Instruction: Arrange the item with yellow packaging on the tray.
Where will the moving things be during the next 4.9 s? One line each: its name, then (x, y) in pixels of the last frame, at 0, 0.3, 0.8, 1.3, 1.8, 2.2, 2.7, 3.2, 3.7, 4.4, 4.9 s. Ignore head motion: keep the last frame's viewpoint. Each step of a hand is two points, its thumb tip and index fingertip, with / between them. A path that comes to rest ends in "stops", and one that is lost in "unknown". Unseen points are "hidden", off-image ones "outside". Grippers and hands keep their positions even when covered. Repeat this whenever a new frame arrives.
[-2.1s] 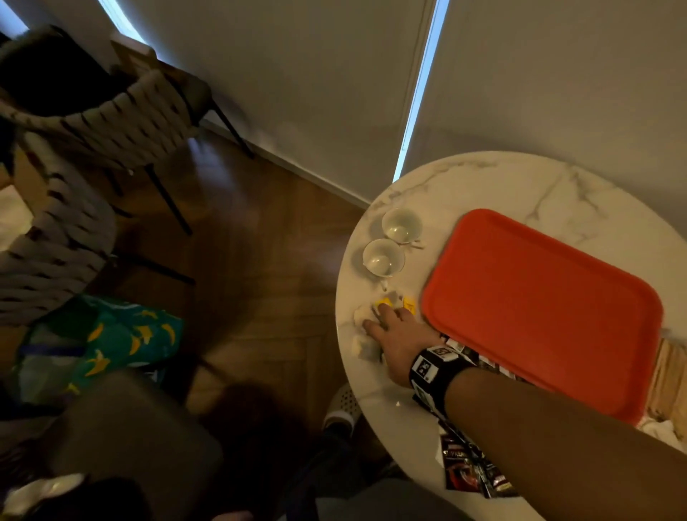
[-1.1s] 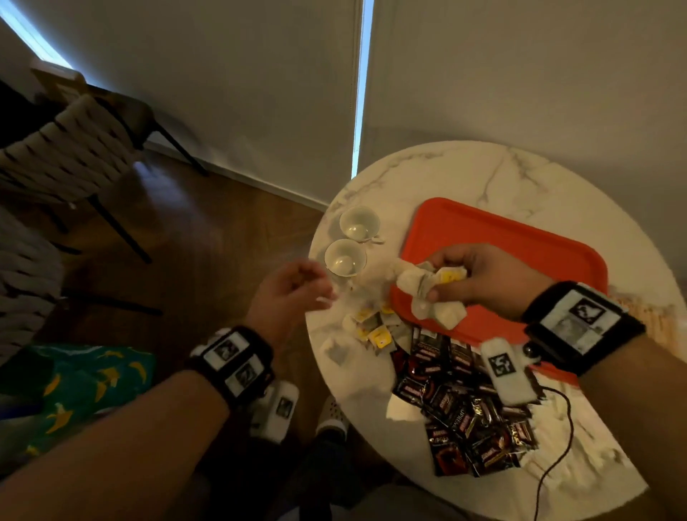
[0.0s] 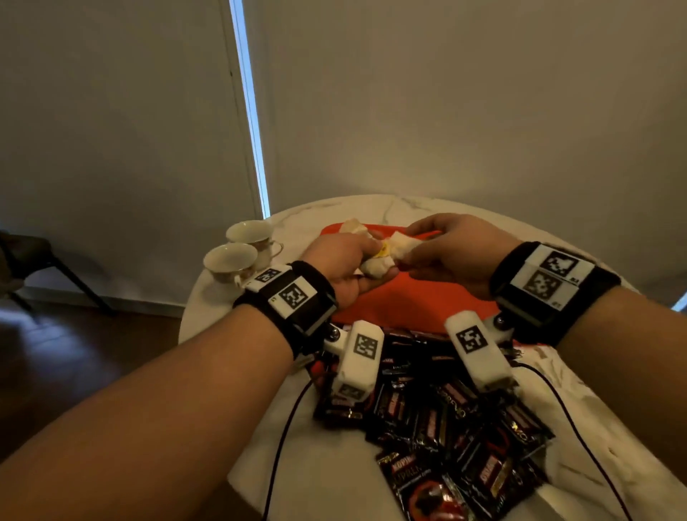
bunch of yellow-tagged tea bags: (374, 256) (371, 235) (372, 234) (352, 216) (325, 241) (328, 248) (331, 248) (326, 243) (313, 223) (307, 222) (307, 227)
tea bag with yellow tag: (403, 246) (380, 223) (408, 214) (386, 192) (353, 217) (339, 229) (335, 221) stops
tea bag with yellow tag: hidden hidden hidden hidden (297, 181) (297, 181) (297, 181) (338, 161) (315, 179) (316, 189) (341, 206)
left hand: (380, 247)/(383, 241) (373, 225)/(377, 216) (386, 199)/(381, 214) (378, 210)/(374, 207) (326, 221)/(328, 227) (327, 231)/(332, 235) (332, 232)/(336, 228) (333, 222)/(333, 228) (328, 206)/(328, 203) (319, 201)/(317, 201) (314, 209)/(313, 211)
right hand: (406, 262)/(404, 237) (390, 222)/(394, 219) (405, 198)/(402, 200) (392, 195)/(396, 190) (355, 222)/(362, 218) (344, 228)/(347, 229) (336, 198)/(333, 202) (353, 174)/(355, 178) (327, 193)/(325, 201) (327, 194)/(328, 193) (354, 218)/(355, 207)

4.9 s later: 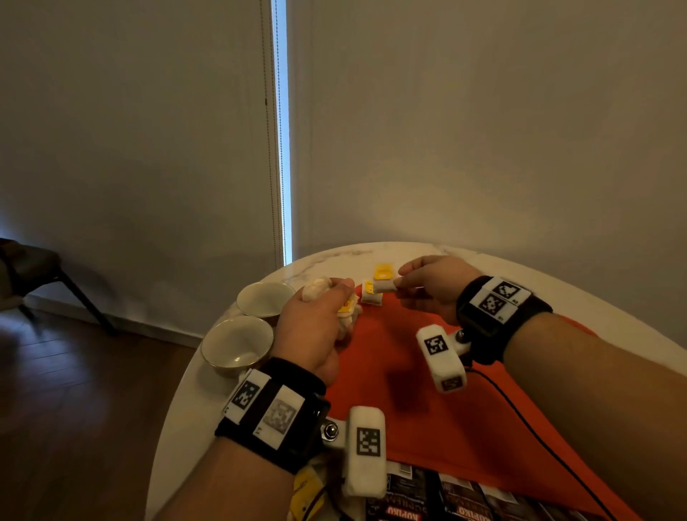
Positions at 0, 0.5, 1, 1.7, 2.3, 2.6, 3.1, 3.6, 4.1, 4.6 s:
tea bag with yellow tag: (384, 277) (371, 295) stops
white tea bag: hidden hidden hidden (369, 297) (375, 267) (375, 271) (381, 262) (370, 311) stops
left hand: (351, 282)/(349, 283) (352, 283)/(351, 285) (341, 280)/(347, 288) (347, 289)/(350, 284) (371, 282)/(368, 281) (367, 285)/(366, 282) (343, 274)/(349, 274) (332, 270)/(336, 270) (342, 281)/(346, 279) (346, 286)/(356, 279)
right hand: (397, 289)/(400, 276) (382, 304)/(382, 299) (383, 275)/(385, 279) (376, 292)/(372, 289) (373, 279)/(374, 253) (381, 263)/(384, 241) (393, 276)/(398, 257) (373, 312)/(382, 300) (384, 308)/(384, 305) (381, 295)/(383, 292)

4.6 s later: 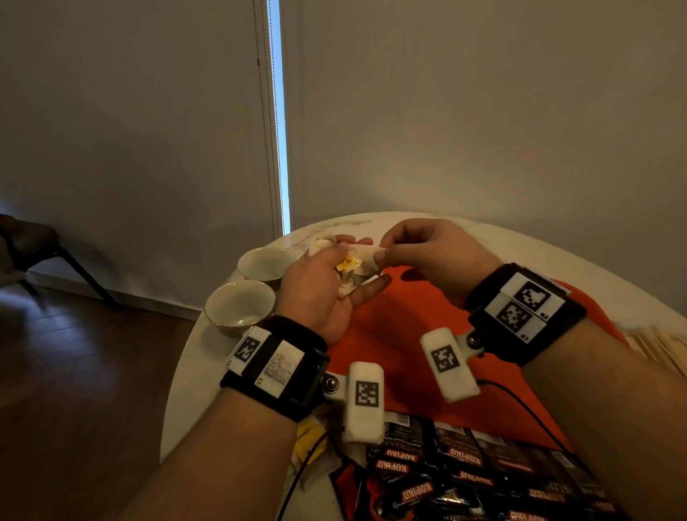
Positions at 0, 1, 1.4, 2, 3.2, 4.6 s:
tea bag with yellow tag: (367, 258) (368, 237) (374, 238) (375, 237) (367, 289) (368, 283)
left hand: (345, 248)/(355, 241) (363, 225)/(369, 238) (353, 233)/(357, 238) (362, 226)/(360, 231) (342, 234)/(344, 239) (362, 229)/(363, 241)
right hand: (380, 257)/(382, 253) (367, 243)/(369, 250) (380, 232)/(382, 229) (380, 229)/(387, 219) (392, 287)/(388, 289) (386, 234)/(386, 225)

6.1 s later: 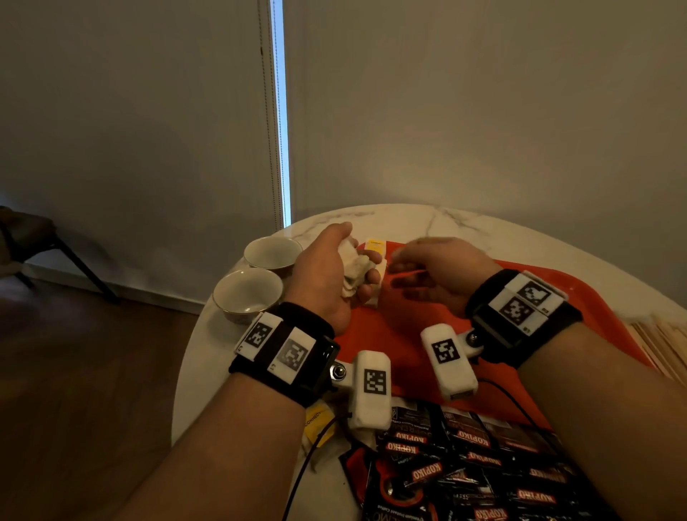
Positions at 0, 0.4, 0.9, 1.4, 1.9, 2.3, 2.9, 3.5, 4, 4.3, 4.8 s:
bunch of yellow-tagged tea bags: (352, 269) (365, 286) (353, 254) hidden hidden hidden (347, 275) (363, 282) hidden hidden hidden
white tea bag: hidden (372, 265) (418, 241) (380, 243) (376, 292) (369, 299) stops
white tea bag: hidden hidden hidden hidden hidden hidden hidden (401, 226) (387, 228) (391, 249) (412, 230)
left hand: (350, 226)/(361, 245) (373, 229)/(398, 257) (374, 238)/(371, 245) (370, 247)/(378, 249) (348, 235)/(349, 237) (348, 236)/(350, 240) (349, 263)/(357, 257) (372, 253)/(377, 252) (369, 236)/(374, 230) (379, 244)/(382, 246) (360, 234)/(368, 232)
right hand: (393, 257)/(389, 261) (367, 268)/(375, 261) (414, 236)/(424, 241) (390, 254)/(393, 243) (389, 304)/(382, 296) (388, 296)/(382, 295) (389, 276)/(383, 278) (406, 232)/(405, 229) (392, 248)/(394, 239) (396, 231)/(395, 233) (417, 220)/(407, 222)

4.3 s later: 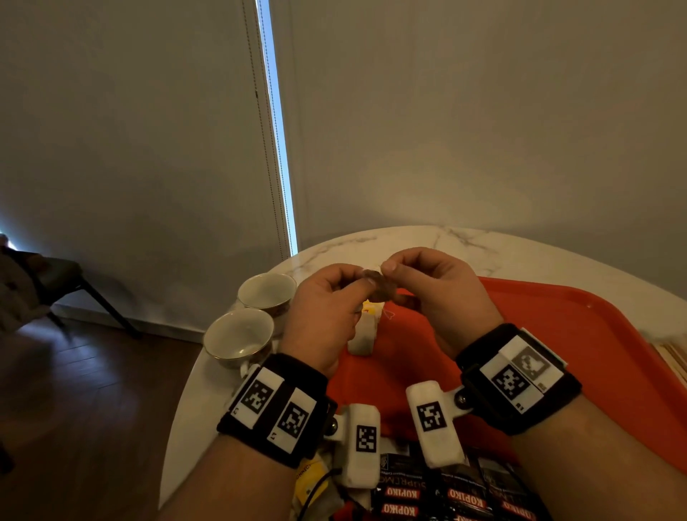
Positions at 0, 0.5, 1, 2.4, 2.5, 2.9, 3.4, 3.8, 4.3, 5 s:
bunch of yellow-tagged tea bags: hidden hidden hidden (347, 307) (358, 300) (352, 312) (352, 319) (351, 324) hidden hidden
white tea bag: (378, 285) (394, 266) (374, 271) (356, 349) stops
white tea bag: hidden hidden hidden hidden hidden hidden (362, 283) (375, 244) (370, 296) (356, 362)
left hand: (370, 276)/(373, 279) (348, 268)/(357, 265) (365, 269)/(369, 267) (340, 299)/(341, 272) (346, 306)/(345, 269) (352, 291)/(355, 269) (356, 314)/(362, 266) (358, 283)/(371, 268) (344, 268)/(345, 262) (330, 286)/(332, 269)
right hand: (384, 263)/(384, 265) (404, 252)/(394, 255) (380, 273)/(377, 265) (382, 309)/(380, 316) (380, 280)/(377, 292) (371, 314)/(362, 293) (367, 280)/(372, 278) (381, 236)/(384, 238) (379, 311)/(381, 304) (380, 352)/(377, 354)

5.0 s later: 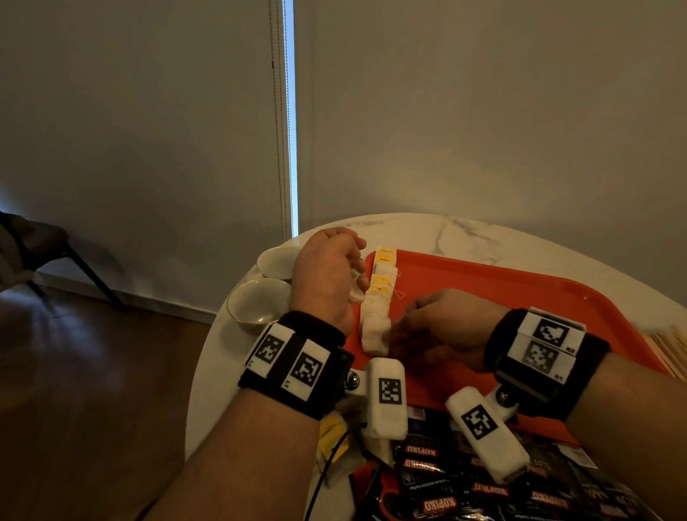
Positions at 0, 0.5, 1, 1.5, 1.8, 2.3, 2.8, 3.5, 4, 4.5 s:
white tea bag: (356, 288) (361, 285) (376, 285) (395, 261) (384, 257) (371, 313) (367, 352) stops
left hand: (357, 260)/(362, 243) (356, 272)/(359, 247) (369, 286)/(363, 254) (381, 245)/(396, 253) (374, 259)/(381, 261) (366, 318)/(367, 310) (380, 289)/(367, 293) (397, 286)/(381, 291) (403, 273)/(382, 283) (401, 276)/(381, 282)
right hand: (398, 328)/(394, 330) (397, 331)/(388, 334) (397, 299)/(394, 265) (408, 232)/(405, 237) (402, 265)/(406, 245) (386, 333)/(395, 303) (386, 361)/(384, 354) (399, 349)/(394, 354) (408, 328)/(399, 335) (402, 348)/(394, 358)

